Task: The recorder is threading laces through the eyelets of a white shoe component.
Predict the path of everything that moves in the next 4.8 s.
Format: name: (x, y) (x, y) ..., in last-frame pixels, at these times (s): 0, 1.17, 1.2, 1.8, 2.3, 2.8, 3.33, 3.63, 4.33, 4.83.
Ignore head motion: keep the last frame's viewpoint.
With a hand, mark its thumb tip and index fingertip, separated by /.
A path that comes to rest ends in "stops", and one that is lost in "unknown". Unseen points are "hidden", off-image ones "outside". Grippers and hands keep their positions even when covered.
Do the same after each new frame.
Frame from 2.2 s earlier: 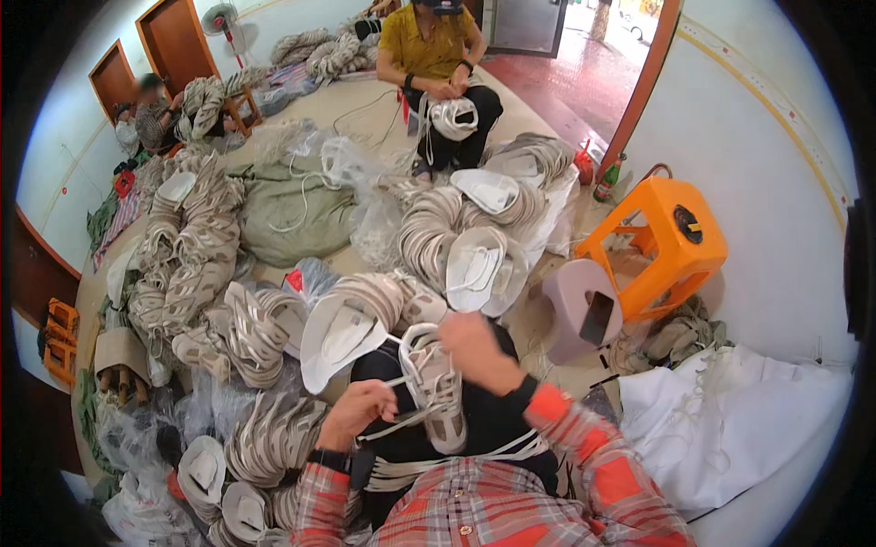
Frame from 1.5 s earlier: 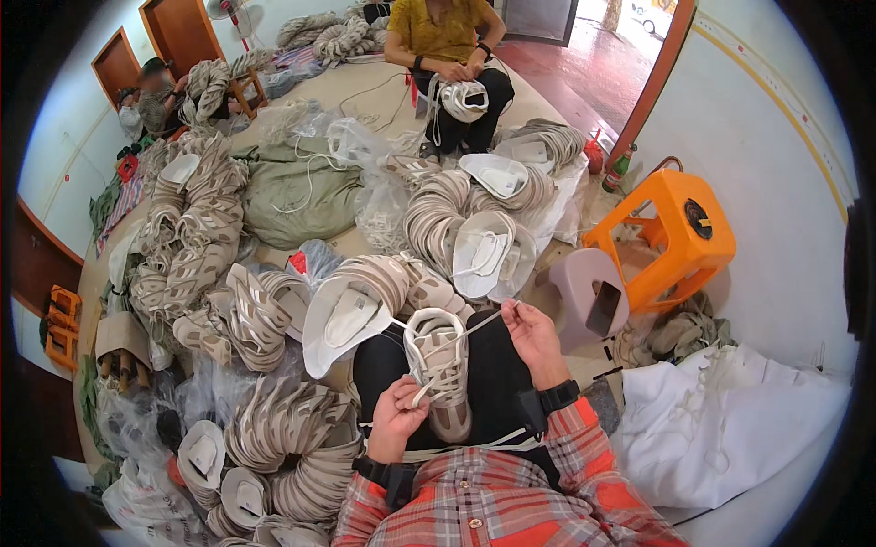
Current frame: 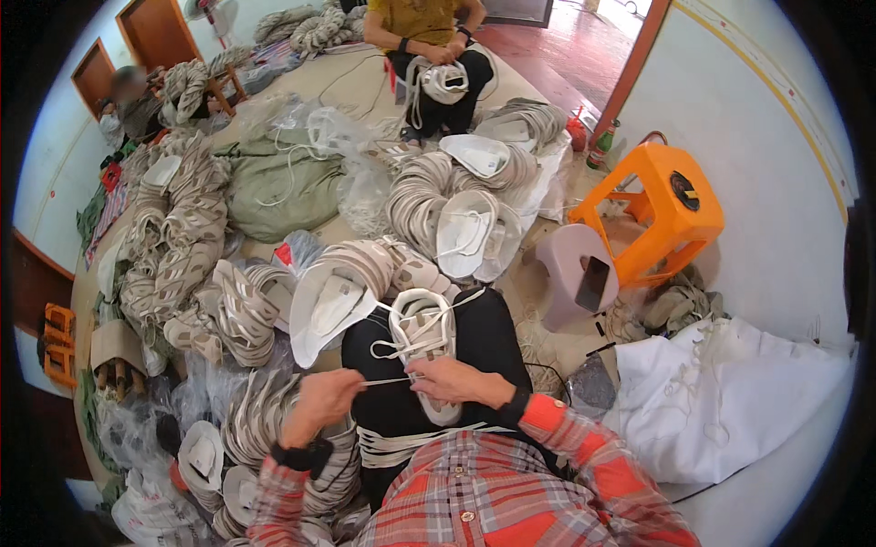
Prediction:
white shoelace: (411, 372) (358, 384) (355, 384) (421, 416) (423, 370) (418, 368) (418, 364) (418, 361) (423, 354) (461, 367)
left hand: (360, 386)/(359, 384) (178, 525)/(180, 522) (179, 530)/(180, 527) (153, 419)/(157, 413) (410, 381)/(405, 383) (409, 380)/(406, 384) (413, 384)/(406, 388) (424, 386)/(416, 388) (417, 369)/(418, 382) (410, 384)/(412, 369)
right hand: (419, 382)/(411, 370) (409, 348)/(417, 356) (408, 348)/(415, 356) (397, 492)/(398, 483) (440, 386)/(437, 375) (437, 399)/(423, 373) (436, 375)/(420, 372) (426, 376)/(424, 372) (454, 297)/(445, 295) (766, 265)/(761, 260)

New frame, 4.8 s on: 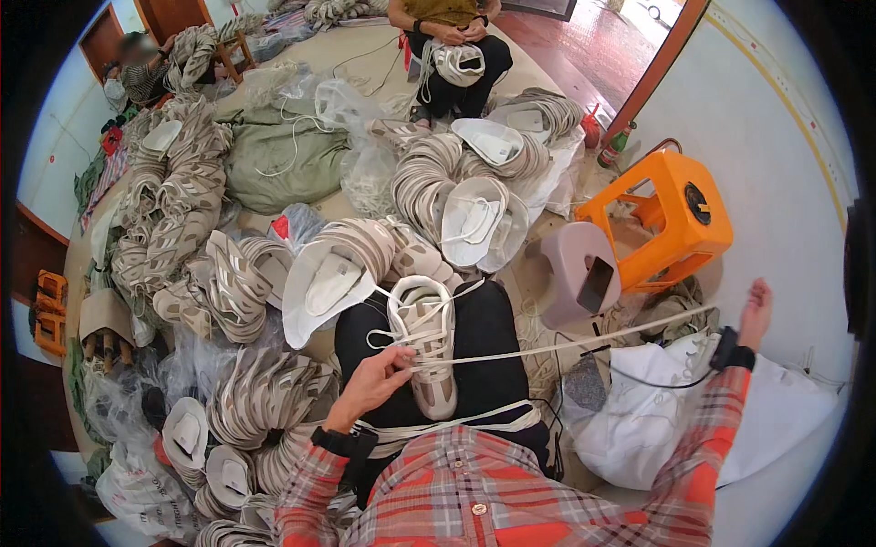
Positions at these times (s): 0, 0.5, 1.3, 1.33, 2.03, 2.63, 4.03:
white and beige shoe upper: (426, 345) (424, 341) (433, 324) (432, 317) (425, 331) (427, 348) (424, 340)
white shoelace: (458, 360) (436, 353) (418, 334) (417, 327) (427, 339) (424, 354) (411, 346)
left hand: (406, 374)/(409, 359) (420, 367)/(419, 350) (425, 357)/(441, 341) (427, 357)/(443, 345) (439, 357)/(439, 350) (365, 351)/(371, 357) (401, 353)/(397, 352)
right hand: (768, 287)/(764, 281) (489, 341)/(484, 335) (451, 357)/(447, 336) (452, 356)/(449, 334) (457, 355)/(462, 343) (452, 372)/(457, 361) (422, 374)/(419, 351)

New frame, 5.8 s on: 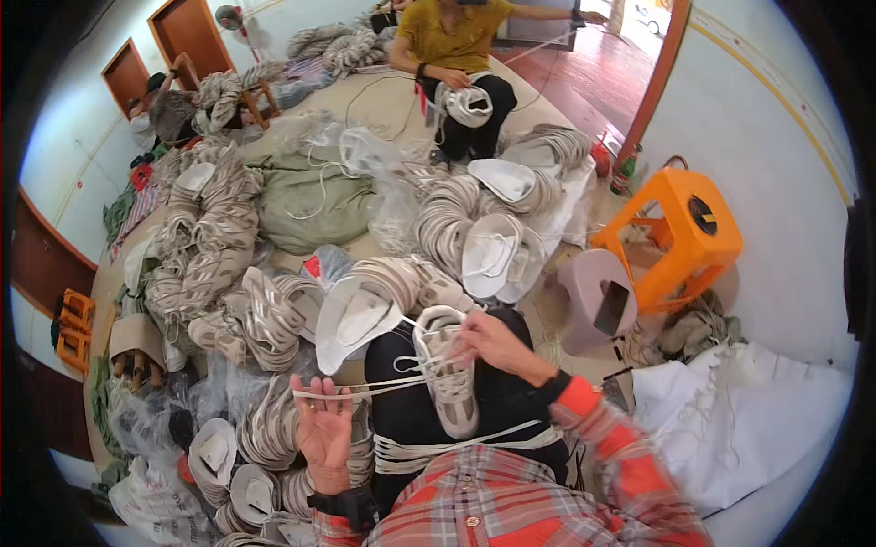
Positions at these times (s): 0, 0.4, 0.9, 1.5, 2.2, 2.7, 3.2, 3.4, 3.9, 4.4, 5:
white shoelace: (427, 373) (441, 382) (423, 392) (478, 370) (538, 396) (436, 384) (452, 376) (453, 374) (456, 375) (451, 362) (470, 368)
left hand: (304, 404)/(301, 381) (336, 415)/(337, 400) (335, 434)/(336, 420) (420, 397)/(428, 387) (496, 413)/(500, 408) (70, 434)/(66, 402) (439, 388)/(438, 385) (444, 382)/(439, 379) (449, 378)/(447, 374) (453, 375)/(443, 356) (459, 420)/(460, 421)
right hand: (467, 336)/(465, 333) (504, 329)/(499, 328) (437, 372)/(452, 365) (695, 268)/(692, 279) (775, 256)/(769, 260) (546, 284)/(542, 284) (504, 368)/(503, 370) (503, 369)/(501, 371) (500, 372)/(498, 372) (465, 377)/(460, 365) (567, 365)/(564, 355)

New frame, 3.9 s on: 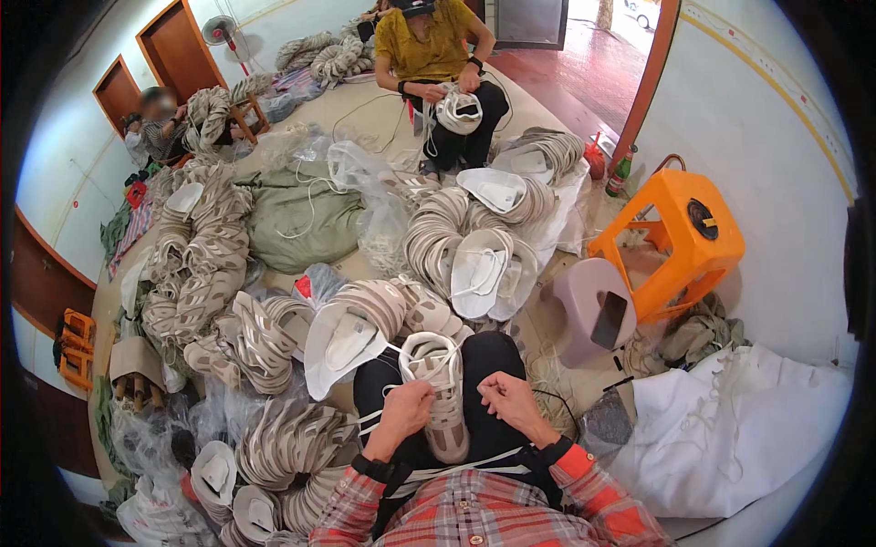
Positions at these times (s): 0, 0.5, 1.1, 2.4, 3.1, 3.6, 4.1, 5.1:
left hand: (430, 398)/(428, 394) (435, 395)/(423, 376) (438, 444)/(440, 445) (484, 434)/(488, 422) (442, 400)/(447, 384) (449, 377)/(458, 362) (410, 352)/(415, 338) (356, 381)/(357, 390)
right hand: (482, 390)/(482, 389) (446, 397)/(440, 386) (553, 379)/(550, 369) (580, 363)/(577, 358) (460, 394)/(462, 385) (463, 377)/(452, 368) (467, 387)/(460, 365) (488, 405)/(492, 405)

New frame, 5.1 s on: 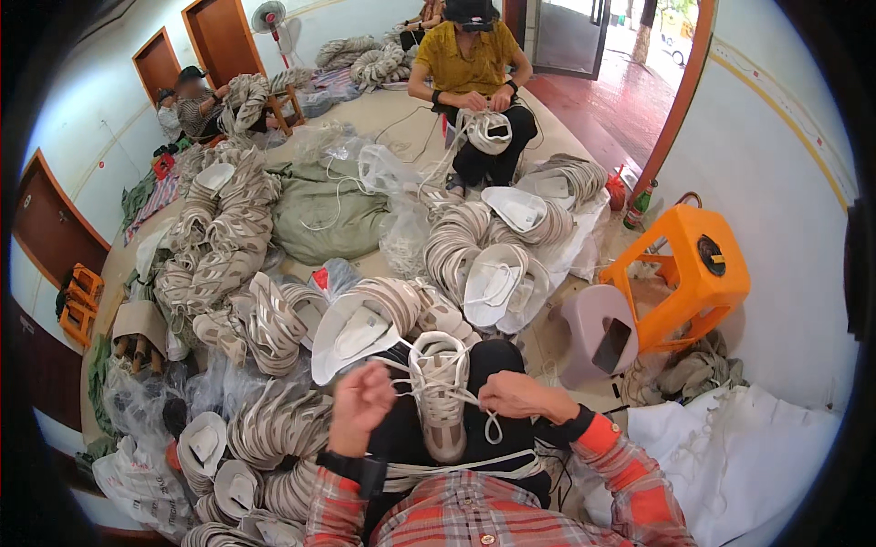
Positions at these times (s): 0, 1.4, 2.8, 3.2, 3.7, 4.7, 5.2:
white and beige shoe upper: (441, 394) (437, 391) (440, 367) (435, 385) (436, 397) stops
white shoelace: (441, 392) (422, 403) hidden (416, 377) (423, 396) (447, 376) (459, 377)
left hand: (364, 367)/(364, 375) (409, 398)/(411, 400) (422, 387)/(423, 399) (314, 386)/(317, 374) (342, 413)/(348, 397) (423, 385)/(420, 390) (408, 397)/(408, 387)
right hand: (486, 408)/(490, 409) (429, 386)/(424, 370) (424, 397)/(428, 390) (446, 345)/(450, 343) (441, 353)/(436, 355) (540, 299)/(533, 301) (675, 302)/(672, 300)

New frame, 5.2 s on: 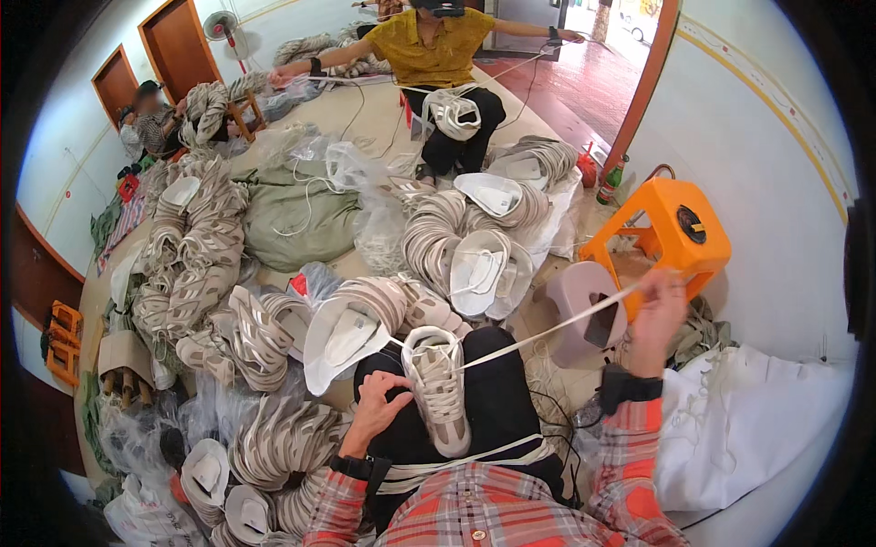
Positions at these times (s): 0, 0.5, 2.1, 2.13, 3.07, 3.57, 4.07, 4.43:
white and beige shoe upper: (437, 388) (437, 384) (437, 384) (437, 384) (437, 389) (435, 355) (436, 385) (441, 393)
white shoelace: (458, 371) (511, 384) (457, 397) (458, 401) (450, 388) (445, 382) (439, 376) (442, 383)
left hand: (408, 397)/(406, 387) (479, 398)/(483, 391) (392, 396)/(393, 397) (391, 392)/(393, 397) (448, 368)/(447, 368) (447, 351)/(449, 350) (419, 350)/(421, 342) (425, 371)/(424, 381)
right hand: (665, 273)/(662, 272) (675, 314)/(677, 308) (616, 372)/(615, 367) (598, 373)/(596, 363) (462, 377)/(465, 371) (453, 371)/(458, 363) (468, 367)/(467, 357) (459, 389)/(465, 379)

